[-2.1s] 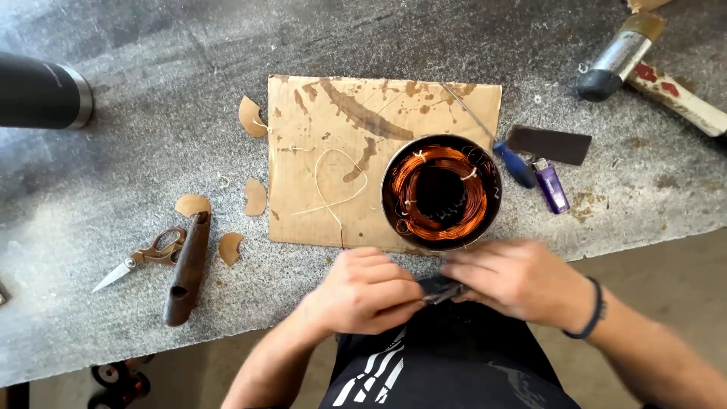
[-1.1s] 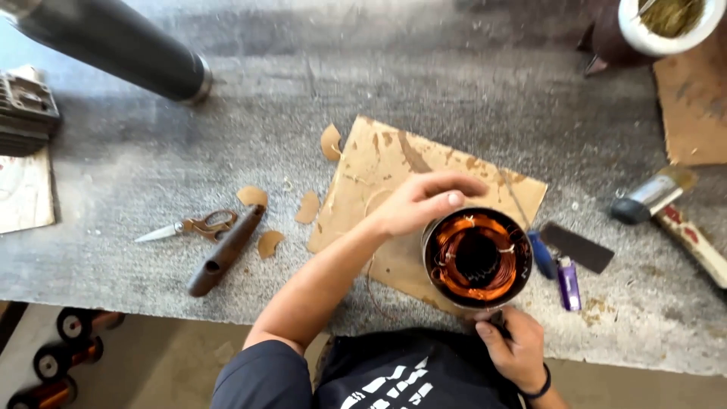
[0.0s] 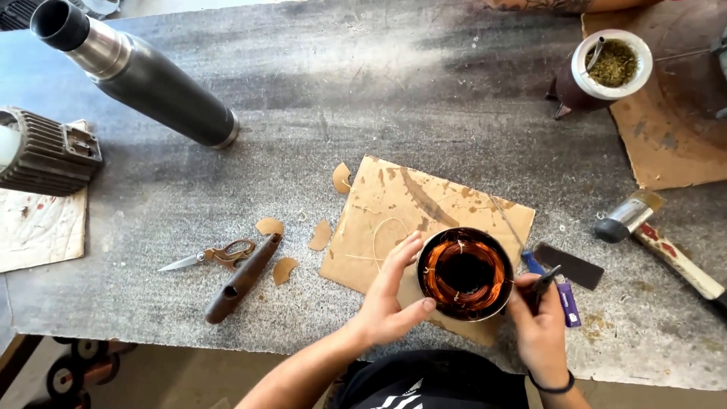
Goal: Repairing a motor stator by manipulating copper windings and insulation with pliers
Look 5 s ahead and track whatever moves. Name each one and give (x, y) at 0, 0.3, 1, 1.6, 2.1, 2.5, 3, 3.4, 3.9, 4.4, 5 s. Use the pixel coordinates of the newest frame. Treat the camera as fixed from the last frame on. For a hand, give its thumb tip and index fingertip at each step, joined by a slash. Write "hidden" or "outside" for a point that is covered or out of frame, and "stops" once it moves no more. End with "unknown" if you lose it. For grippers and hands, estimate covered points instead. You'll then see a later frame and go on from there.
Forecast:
motor stator with copper windings: (465, 274) (468, 272) (471, 269) (476, 269) (477, 268) (472, 265) stops
needle-nose pliers: (542, 285) (530, 326) (508, 339) (501, 339) (515, 339) (498, 329) (495, 316) (492, 315) (491, 316) (555, 330) (460, 360)
left hand: (432, 300)/(421, 241) (438, 286)/(441, 276) (452, 296)/(455, 281) (476, 300)/(477, 289) (474, 303)/(472, 292) (462, 294)/(465, 288) (455, 287)/(458, 280) (456, 291)/(458, 282) (461, 290)/(462, 283) (459, 295)/(464, 290) (437, 350)/(443, 340)
right hand: (512, 295)/(517, 282) (514, 322)/(516, 303) (489, 328)/(491, 320) (484, 328)/(487, 322) (492, 331)/(501, 312) (502, 340)/(504, 324) (528, 335)/(530, 336) (537, 332)/(539, 340) (495, 322)/(504, 319) (550, 325)/(532, 319) (465, 368)/(457, 347)

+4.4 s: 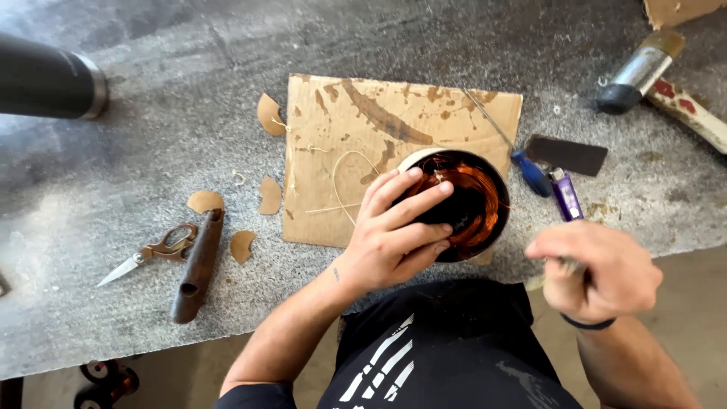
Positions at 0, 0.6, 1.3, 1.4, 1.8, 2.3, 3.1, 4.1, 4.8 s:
needle-nose pliers: (567, 266) (459, 314) (512, 251) (509, 255) (507, 249) (504, 251) (504, 253) (495, 255) (488, 256)
left hand: (444, 241)/(449, 232) (431, 324)/(435, 311) (473, 254)/(465, 254) (474, 258)/(463, 267) (461, 261)/(485, 262) (470, 255)/(467, 253) (475, 226)/(485, 238) (452, 243)/(452, 245) (450, 244)/(445, 242)
right hand: (562, 266)/(536, 251) (465, 323)/(452, 297) (502, 256)/(500, 252) (500, 257)/(499, 252) (495, 252)/(493, 246) (494, 255)/(492, 246) (494, 257)/(488, 247) (528, 245)/(511, 233) (530, 246)/(515, 236)

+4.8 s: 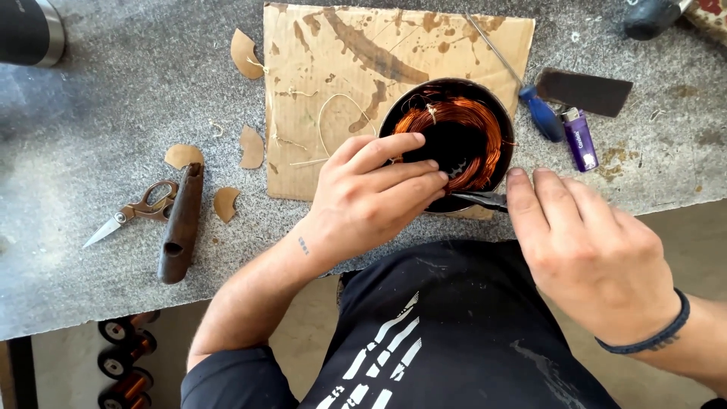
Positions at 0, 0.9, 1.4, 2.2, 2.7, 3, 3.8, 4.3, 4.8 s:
motor stator with copper windings: (445, 145) (446, 144) (443, 150) (443, 153) (443, 153) (446, 157) (425, 159) (439, 141) (437, 149)
needle-nose pliers: (490, 201) (487, 195) (493, 248) (448, 255) (524, 217) (515, 209) (509, 171) (506, 150) (509, 153)
left hand: (445, 183)/(441, 182) (446, 180)/(448, 172) (447, 187)/(450, 181) (411, 273)/(436, 267) (332, 132)/(371, 96) (370, 130)/(424, 82) (410, 232)/(359, 122) (419, 229)/(390, 96) (448, 218)/(389, 123)
right hand: (538, 187)/(521, 177) (475, 210)/(520, 189) (515, 224)/(506, 210) (452, 253)/(435, 235) (508, 224)/(495, 219) (496, 219)/(490, 215) unknown

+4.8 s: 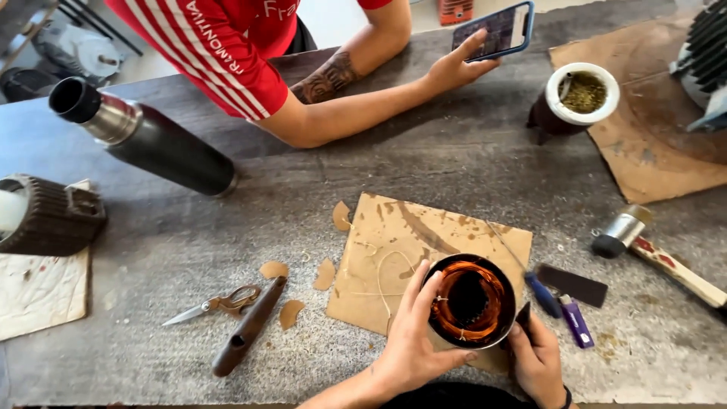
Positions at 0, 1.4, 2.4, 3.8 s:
needle-nose pliers: (523, 319) (521, 324) (530, 370) (488, 348)
left hand: (474, 354)/(438, 274) (456, 353)/(463, 296) (453, 353)/(458, 296) (456, 349)/(452, 327)
right hand: (513, 325)/(504, 309) (509, 328)/(496, 322) (540, 372)/(524, 348) (532, 352)/(521, 349)

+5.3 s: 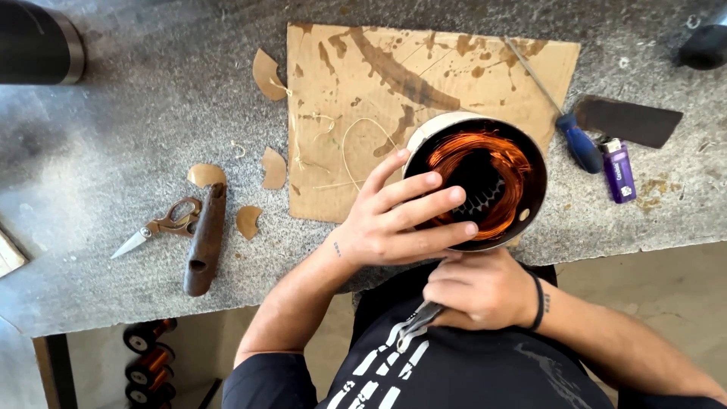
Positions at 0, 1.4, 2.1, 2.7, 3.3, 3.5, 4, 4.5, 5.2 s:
needle-nose pliers: (423, 317) (464, 279) (549, 215) (559, 246) (542, 249) (531, 246) (533, 239) (537, 292) (552, 249)
short piece of white string: hidden hidden hidden hidden hidden hidden (492, 239) (498, 287) hidden
left hand: (461, 251)/(476, 233) (285, 189)/(272, 167) (399, 181)/(459, 119) (479, 247)/(483, 234) (492, 235)/(485, 229) (486, 233)/(482, 230) (489, 232)/(483, 233) (496, 302)/(499, 263) (287, 190)/(248, 154)
right hand: (429, 322)/(425, 295) (460, 292)/(445, 267) (529, 231)/(514, 225) (580, 233)/(566, 217) (585, 229)/(580, 225) (578, 225)/(572, 223) (566, 206)/(572, 224) (556, 283)/(538, 268) (583, 234)/(577, 218)

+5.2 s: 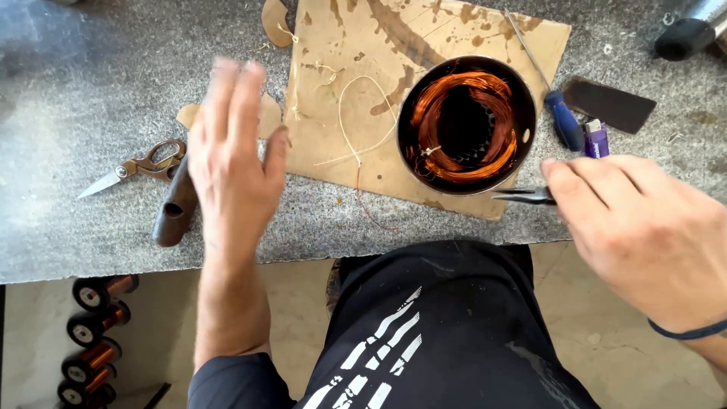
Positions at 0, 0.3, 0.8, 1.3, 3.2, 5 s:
motor stator with copper windings: (467, 125) (467, 125) (474, 129) (481, 128) (470, 132) (485, 130)
needle-nose pliers: (533, 197) (521, 186) (520, 187) (531, 188) (532, 192) (542, 197)
left hand: (282, 123)/(251, 67) (390, 162)/(393, 146) (455, 156)/(447, 160) (453, 145)/(449, 165) (264, 5)/(215, 1) (451, 141)/(462, 169)
right hand: (563, 180)/(558, 165) (565, 162)/(555, 153) (566, 165)/(563, 156) (579, 171)/(576, 202) (573, 179)/(562, 157) (594, 177)/(594, 158)

